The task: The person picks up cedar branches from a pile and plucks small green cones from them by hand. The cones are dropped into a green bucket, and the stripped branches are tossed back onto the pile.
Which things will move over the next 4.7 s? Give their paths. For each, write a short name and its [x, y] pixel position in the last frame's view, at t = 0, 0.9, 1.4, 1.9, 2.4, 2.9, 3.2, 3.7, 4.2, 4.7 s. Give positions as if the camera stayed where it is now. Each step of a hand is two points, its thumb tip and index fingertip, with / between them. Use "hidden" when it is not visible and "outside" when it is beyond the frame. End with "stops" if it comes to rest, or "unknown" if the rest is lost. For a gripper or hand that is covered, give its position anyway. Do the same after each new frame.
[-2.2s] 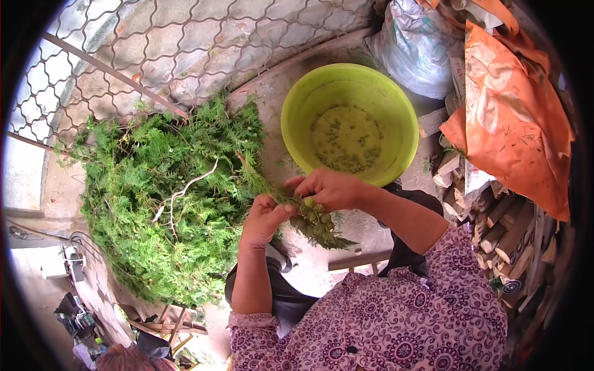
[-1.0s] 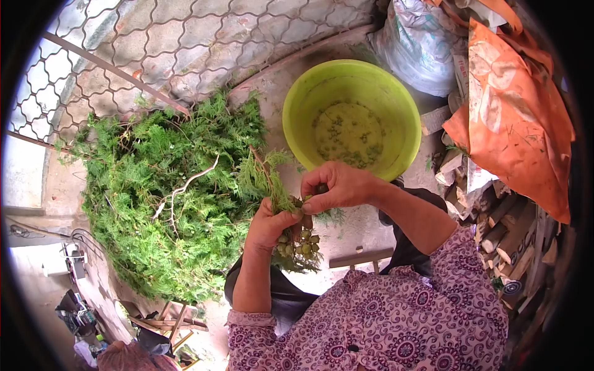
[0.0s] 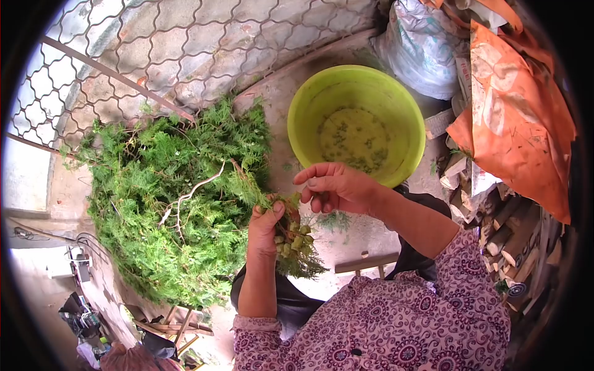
cedar branch with green cones: [277, 210] [292, 205] [285, 209] [278, 204] [282, 207] [280, 218] [282, 210] [279, 208] [281, 204] [280, 210]
left hand: [280, 204]/[281, 200] [302, 202]/[302, 207] [288, 198]/[291, 205] [274, 190]/[278, 192] [305, 214]/[306, 201] [296, 237]/[298, 218] [301, 224]/[300, 211] [300, 225]/[301, 211] [290, 211]/[294, 196] [289, 220]/[295, 208]
right hand: [313, 183]/[302, 185] [315, 198]/[313, 191] [348, 138]/[338, 130] [302, 202]/[299, 199] [312, 199]/[312, 198] [313, 209]/[310, 215] [303, 217]/[302, 214] [310, 203]/[302, 205] [304, 202]/[300, 200] [312, 201]/[307, 207]

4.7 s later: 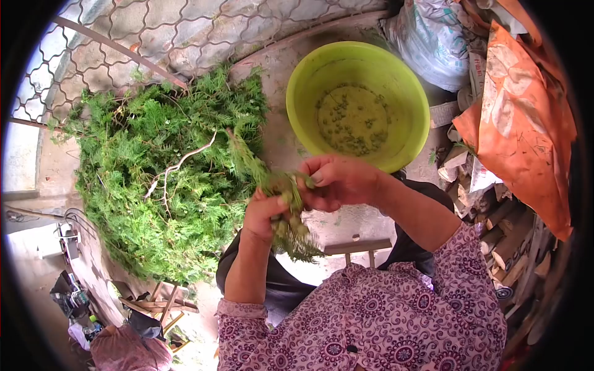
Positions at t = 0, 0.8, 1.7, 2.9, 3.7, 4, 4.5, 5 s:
left hand: [286, 200]/[293, 186] [277, 189]/[280, 178] [292, 197]/[295, 188] [281, 179]/[288, 173] [295, 193]/[295, 179] [303, 202]/[305, 188] [300, 202]/[301, 193] [282, 187]/[283, 184]
right hand: [315, 180]/[309, 186] [302, 197]/[302, 201] [308, 187]/[307, 194] [303, 188]/[305, 186] [302, 194]/[304, 187] [307, 196]/[307, 189] [305, 171]/[302, 179] [303, 198]/[297, 186]

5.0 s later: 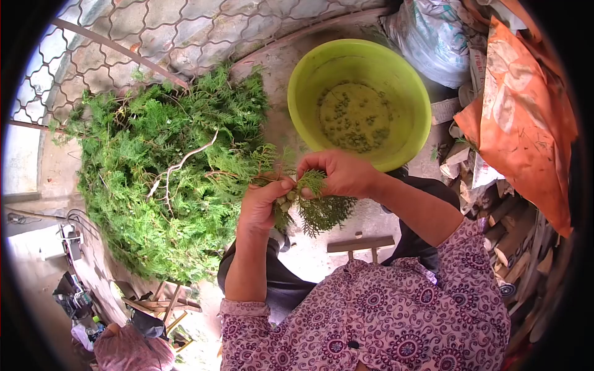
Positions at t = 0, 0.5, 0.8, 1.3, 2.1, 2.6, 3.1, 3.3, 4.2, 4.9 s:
cedar branch with green cones: [278, 182] [282, 184] [272, 175] [272, 178] [265, 175] [270, 176] [264, 170] stops
left hand: [285, 184]/[286, 181] [289, 191]/[295, 191] [269, 160]/[284, 162] [286, 165]/[292, 164] [273, 163]/[277, 159] [287, 172]/[290, 163] [269, 166]/[277, 158] [270, 166]/[278, 157] [267, 163]/[282, 156] [269, 160]/[279, 157]
right hand: [306, 195]/[300, 183] [325, 187]/[321, 191] [327, 146]/[329, 155] [308, 182]/[303, 171] [312, 161]/[309, 165] [302, 169]/[313, 169] [308, 156]/[307, 159] [303, 171]/[305, 162] [303, 159]/[301, 160] [327, 132]/[326, 120]

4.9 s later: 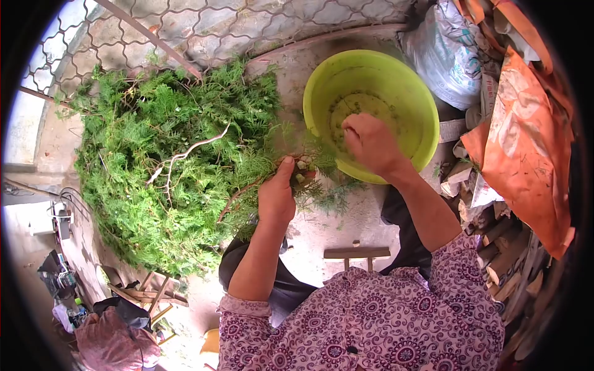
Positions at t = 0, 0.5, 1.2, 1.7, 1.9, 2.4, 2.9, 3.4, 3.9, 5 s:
cedar branch with green cones: [280, 167] [289, 170] [283, 170] [285, 172] [287, 172] [276, 168] [288, 165] [274, 160] [278, 156] [290, 160]
left hand: [288, 159]/[297, 156] [307, 163]/[311, 161] [296, 162]/[301, 161] [304, 167]/[307, 162] [306, 167]/[309, 164] [293, 162]/[297, 161] [304, 160]/[311, 157] [275, 158]/[284, 153] [277, 155]/[288, 145] [308, 167]/[306, 156]
right hand: [349, 138]/[348, 125] [322, 174]/[328, 168] [327, 181]/[327, 169] [327, 177]/[324, 167] [323, 177]/[320, 167] [326, 200]/[321, 196] [325, 182]/[325, 173] [320, 196]/[314, 192] [315, 166]/[311, 168] [315, 175]/[312, 171]

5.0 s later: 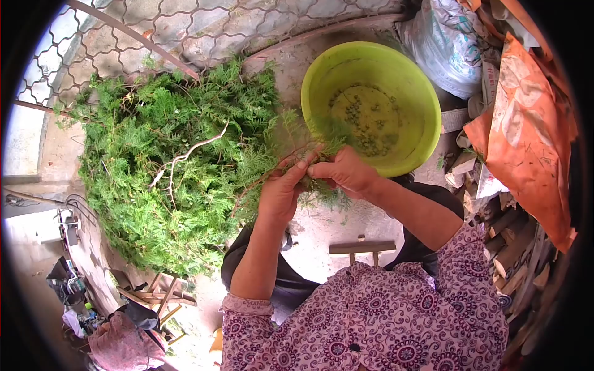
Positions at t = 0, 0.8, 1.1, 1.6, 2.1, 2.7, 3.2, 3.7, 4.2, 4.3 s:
cedar branch with green cones: [286, 158] [285, 160] [286, 161] [267, 154] [257, 159] [165, 270] hidden hidden hidden hidden
left hand: [304, 164]/[302, 153] [295, 161]/[289, 153] [296, 163]/[291, 154] [263, 165]/[264, 159] [256, 168]/[254, 162] [165, 278]/[164, 278] [212, 296]/[211, 305] [243, 206]/[241, 192] [238, 208]/[238, 202] [238, 210]/[240, 209]
right hand: [311, 172]/[308, 168] [306, 175]/[305, 173] [309, 178]/[308, 176] [348, 136]/[345, 129] [360, 136]/[355, 121] [400, 148]/[397, 126] [414, 161]/[415, 140] [386, 156]/[380, 132] [388, 159]/[381, 135] [390, 157]/[386, 138]

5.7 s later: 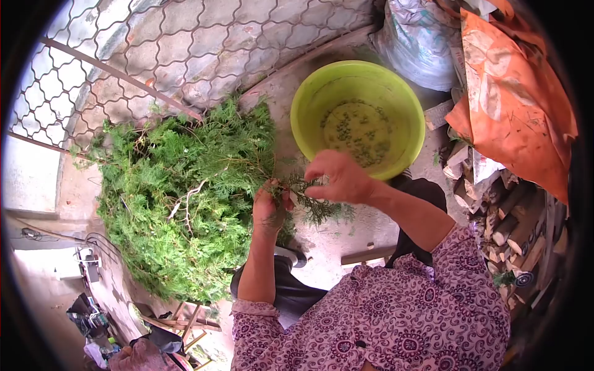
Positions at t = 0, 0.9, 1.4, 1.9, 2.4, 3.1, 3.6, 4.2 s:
cedar branch with sparse cones: [273, 184] [286, 182] [287, 188] [271, 187] [271, 188] [264, 186] [271, 185] [259, 185]
left hand: [271, 181]/[280, 185] [305, 197]/[305, 194] [308, 209]/[310, 205] [279, 193]/[278, 193] [286, 194]/[285, 196] [272, 191]/[273, 197] [288, 191]/[287, 192] [275, 188]/[270, 194]
right hand: [312, 193]/[313, 179] [312, 192]/[317, 187] [307, 200]/[314, 204] [325, 150]/[322, 152] [310, 185]/[313, 188] [331, 161]/[326, 161] [312, 185]/[300, 184] [324, 178]/[316, 174]

